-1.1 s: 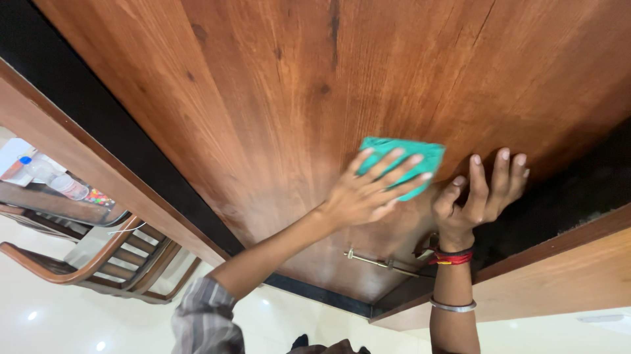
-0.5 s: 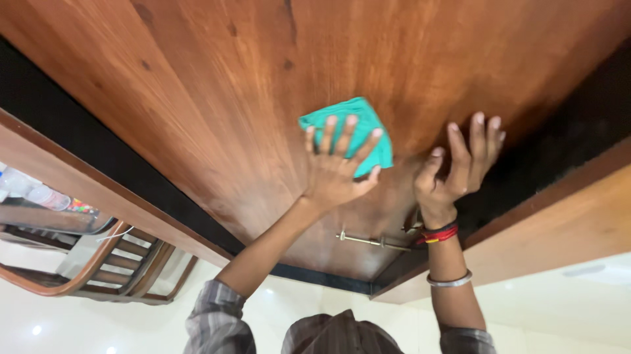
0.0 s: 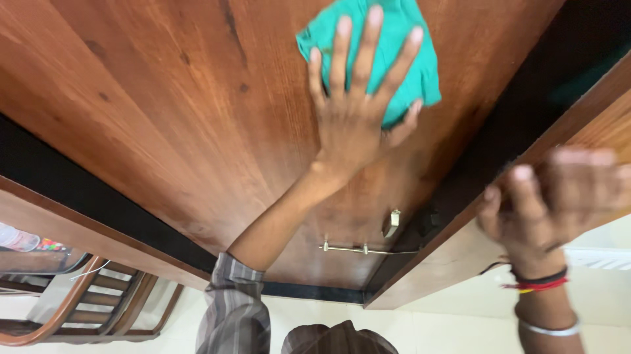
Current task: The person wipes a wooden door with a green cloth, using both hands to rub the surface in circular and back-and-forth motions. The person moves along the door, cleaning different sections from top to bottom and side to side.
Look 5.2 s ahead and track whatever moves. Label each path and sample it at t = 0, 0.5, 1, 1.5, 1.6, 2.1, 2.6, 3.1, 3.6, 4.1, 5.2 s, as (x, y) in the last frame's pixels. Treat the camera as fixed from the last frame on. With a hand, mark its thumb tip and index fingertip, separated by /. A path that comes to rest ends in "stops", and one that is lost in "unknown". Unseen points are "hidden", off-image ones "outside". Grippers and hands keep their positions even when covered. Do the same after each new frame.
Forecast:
green cloth: (373, 54) (451, 117) (471, 140) (455, 63) (445, 110) (475, 84) (448, 169) (488, 59) (455, 157) (468, 103) (372, 152)
left hand: (414, 103)/(414, 52) (460, 158)/(487, 122) (481, 174)/(511, 135) (484, 103)/(503, 50) (465, 149)/(485, 108) (489, 126)/(520, 78) (448, 196)/(475, 170) (511, 94)/(523, 34) (467, 188)/(485, 157) (483, 139)/(502, 94) (401, 171)/(394, 143)
right hand: (499, 199)/(526, 173) (518, 181)/(593, 137) (531, 185)/(624, 155) (534, 189)/outside (535, 187)/outside (540, 180)/(620, 162) (542, 182)/(600, 162) (555, 187)/(593, 165) (558, 189)/(591, 163) (545, 189)/(582, 166) (535, 190)/(576, 163)

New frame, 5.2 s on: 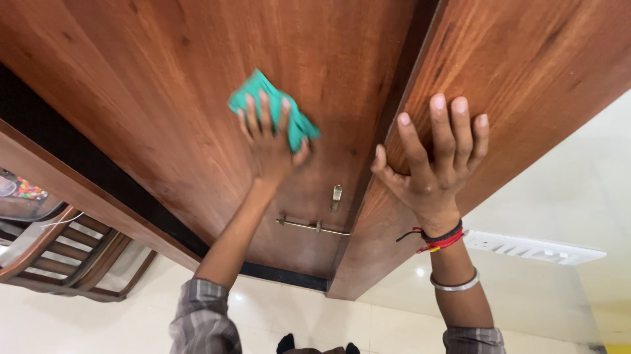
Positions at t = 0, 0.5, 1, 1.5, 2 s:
green cloth: (273, 110) (235, 54) (208, 120) (197, 85) (157, 109)
left hand: (308, 135)/(289, 102) (273, 91)/(249, 44) (240, 147)/(221, 113) (211, 117)/(176, 75) outside
right hand: (381, 144)/(402, 114) (367, 143)/(387, 116) (326, 177)/(342, 160) (203, 129)/(190, 106) (145, 140)/(126, 114)

